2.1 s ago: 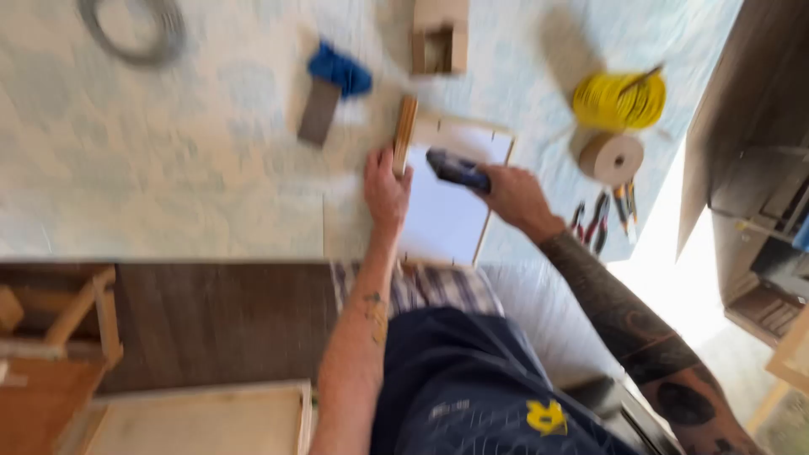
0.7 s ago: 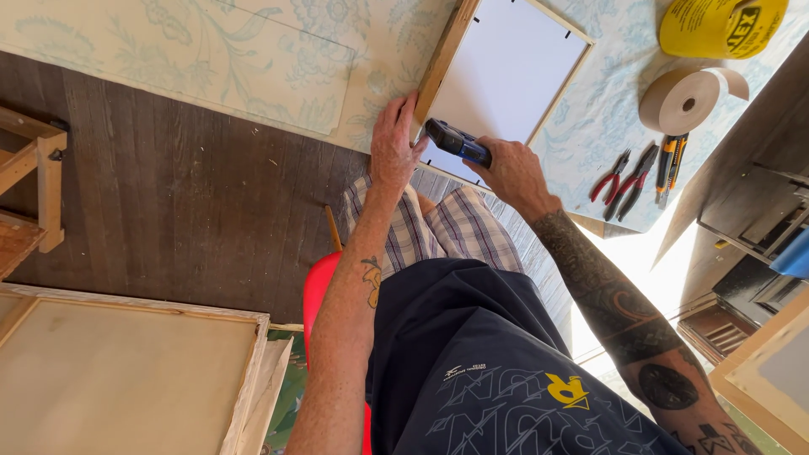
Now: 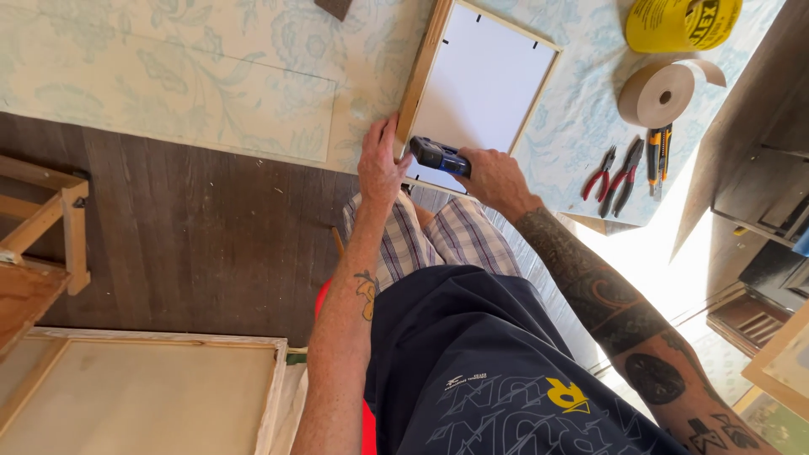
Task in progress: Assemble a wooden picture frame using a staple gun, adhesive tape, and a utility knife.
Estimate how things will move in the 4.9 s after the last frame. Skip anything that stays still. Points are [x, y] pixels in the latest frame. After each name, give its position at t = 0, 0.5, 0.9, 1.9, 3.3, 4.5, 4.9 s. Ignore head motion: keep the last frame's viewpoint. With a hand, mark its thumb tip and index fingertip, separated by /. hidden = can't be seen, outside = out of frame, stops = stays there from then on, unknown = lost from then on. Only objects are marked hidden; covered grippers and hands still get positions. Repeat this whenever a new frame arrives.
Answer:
blue staple gun: [447, 159] [447, 160] [446, 158] [448, 158] [447, 160] [575, 135] [595, 127]
wooden block strip: [421, 70] [420, 72] [421, 73] [418, 78] [421, 73] [414, 69] [352, 161]
left hand: [411, 156]/[396, 115] [411, 155]/[395, 116] [412, 155]/[394, 115] [413, 154]/[393, 121] [411, 155]/[394, 121] [409, 127]/[391, 116] [400, 180]/[386, 189]
right hand: [458, 178]/[459, 164] [458, 176]/[458, 161] [458, 176]/[459, 160] [453, 177]/[457, 166] [454, 180]/[459, 167] [564, 139]/[579, 153] [613, 104]/[650, 87]

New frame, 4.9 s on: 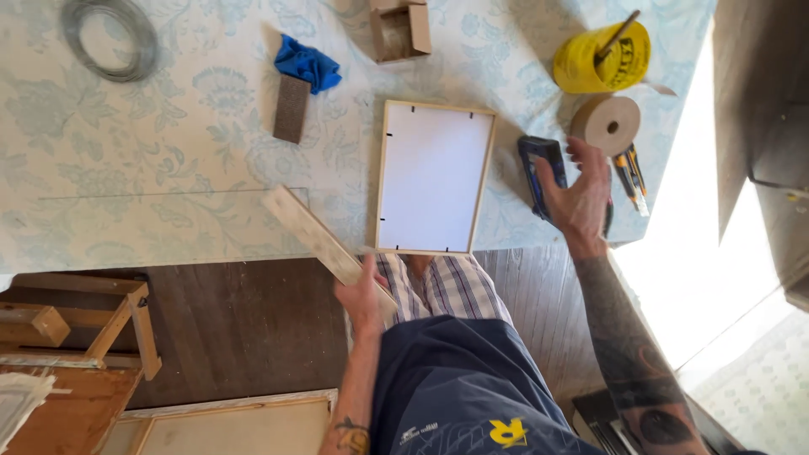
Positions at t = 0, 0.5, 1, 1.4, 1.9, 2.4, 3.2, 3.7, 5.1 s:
blue staple gun: [541, 174] [547, 181] [547, 181] [547, 181] [488, 159] [415, 142] [429, 142] [433, 139] [402, 142]
wooden block strip: [329, 250] [394, 244] [453, 124] [437, 109] [359, 163] [361, 156] [355, 163] [361, 161] [367, 144]
wooden picture frame with white backing: [432, 178] [431, 177] [414, 192] [424, 168] stops
left hand: [373, 258]/[365, 266] [441, 256]/[426, 253] [421, 170]/[415, 139] [416, 164]/[403, 140] [369, 195]/[352, 187] [382, 154]/[350, 129] [372, 155]/[350, 121] [377, 160]/[355, 123] [384, 150]/[353, 125]
right hand: [542, 161]/[572, 139] [438, 134]/[458, 100] [412, 256]/[419, 252] [486, 246]/[507, 222] [493, 180]/[493, 154] [434, 153]/[422, 139] [396, 146]/[393, 144] [384, 149]/[394, 144] [413, 155]/[396, 130]

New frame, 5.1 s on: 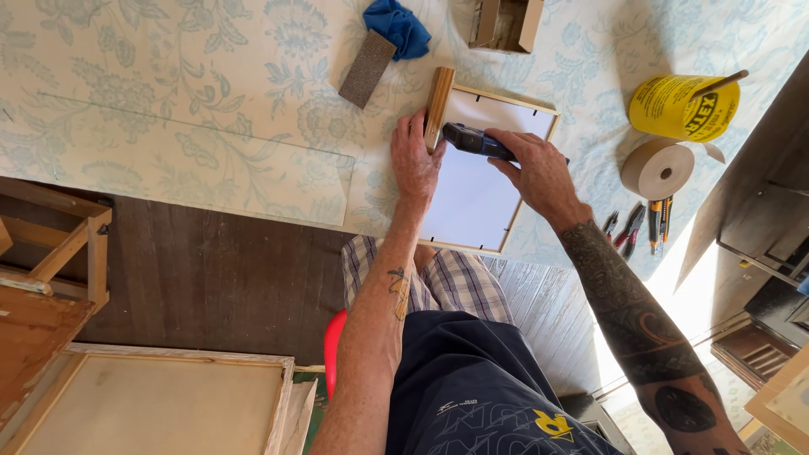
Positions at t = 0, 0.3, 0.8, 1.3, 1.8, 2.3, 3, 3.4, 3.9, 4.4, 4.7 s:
blue staple gun: [487, 144] [488, 143] [488, 143] [489, 142] [486, 142] [486, 142] [483, 144] [483, 144] [492, 188] [457, 238] [457, 239]
wooden block strip: [432, 133] [432, 132] [433, 131] [434, 131] [433, 130] [434, 130] [432, 129] [434, 128] [430, 136] [425, 150] [428, 140]
left hand: [446, 143]/[425, 110] [445, 144]/[425, 110] [446, 145]/[427, 110] [446, 144]/[425, 110] [445, 144]/[425, 109] [445, 143]/[424, 109] [442, 142]/[424, 123] [442, 146]/[427, 123] [440, 186]/[417, 144] [422, 231]/[412, 200] [417, 233]/[417, 205]
right hand: [495, 161]/[486, 131] [496, 158]/[485, 128] [497, 158]/[486, 129] [501, 161]/[496, 141] [499, 162]/[496, 143] [499, 162]/[497, 143] [491, 163]/[505, 155] [492, 166]/[514, 159] [504, 211]/[501, 186] [463, 256]/[462, 232] [462, 254]/[462, 235]

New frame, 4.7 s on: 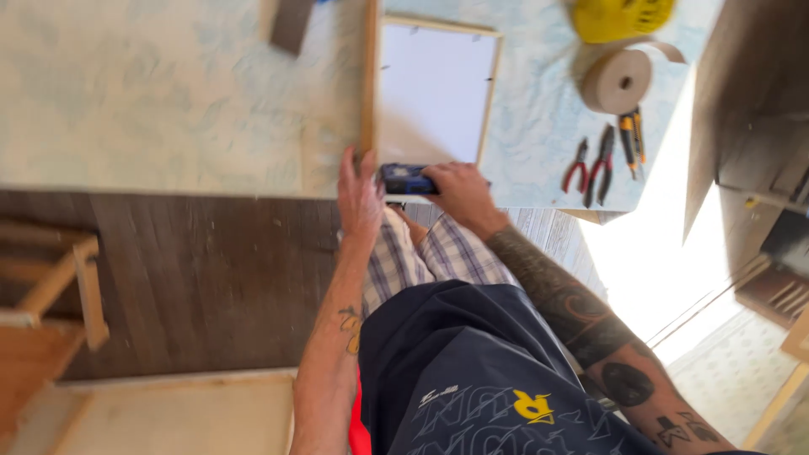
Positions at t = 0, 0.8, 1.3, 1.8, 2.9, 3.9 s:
wooden block strip: [370, 82] [306, 75] [344, 86] [388, 91] [392, 87] [390, 101]
left hand: [380, 187]/[371, 152] [374, 188]/[378, 162] [373, 191]/[376, 164] [379, 179]/[350, 142] [382, 179]/[356, 145] [380, 186]/[354, 152]
right hand: [426, 196]/[422, 175] [412, 181]/[411, 181] [412, 204]/[401, 172] [415, 198]/[409, 172] [416, 195]/[411, 172] [417, 200]/[424, 185]

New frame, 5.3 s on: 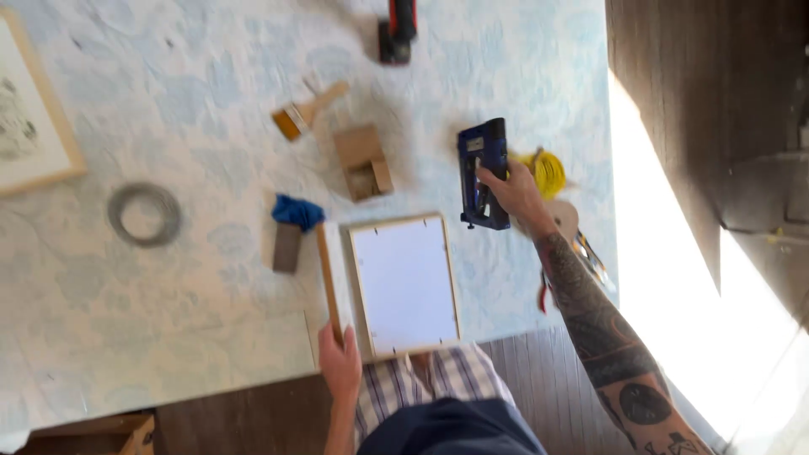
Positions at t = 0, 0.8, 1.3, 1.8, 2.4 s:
blue staple gun: [484, 174] [215, 40] [217, 58] [217, 58] hidden
wooden block strip: [332, 284] [172, 63] [162, 67] [156, 119] [156, 119]
left hand: [347, 328]/[342, 323] [183, 95]/[164, 88] [160, 92]/[136, 77] [360, 291]/[345, 285] [422, 333]/[412, 339]
right hand: [478, 172]/[482, 171] [213, 18]/[222, 15] [228, 45]/[231, 29] [443, 256]/[455, 235] [411, 239]/[407, 219]

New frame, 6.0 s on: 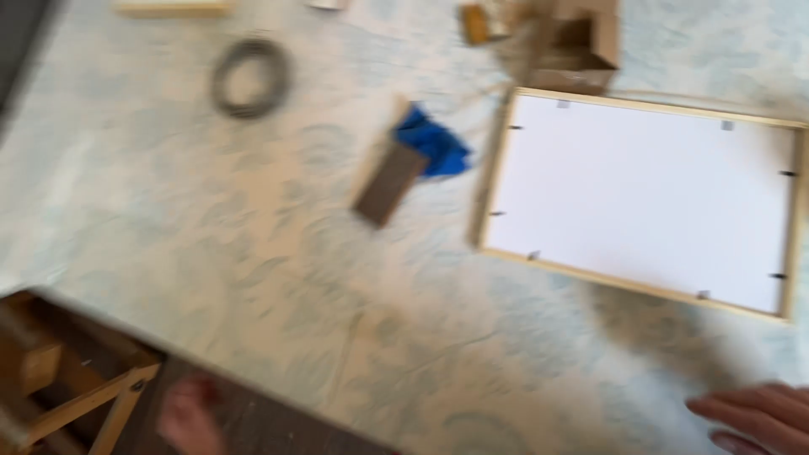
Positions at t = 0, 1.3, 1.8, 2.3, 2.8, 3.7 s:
wooden picture frame with white backing: [647, 200] [647, 200] [647, 200] [647, 200] [665, 259] outside
clear glass strip: hidden [413, 342] [513, 395] [556, 404] stops
right hand: [709, 424]/[688, 390] outside outside [784, 387]/outside [751, 445]/[807, 375] outside

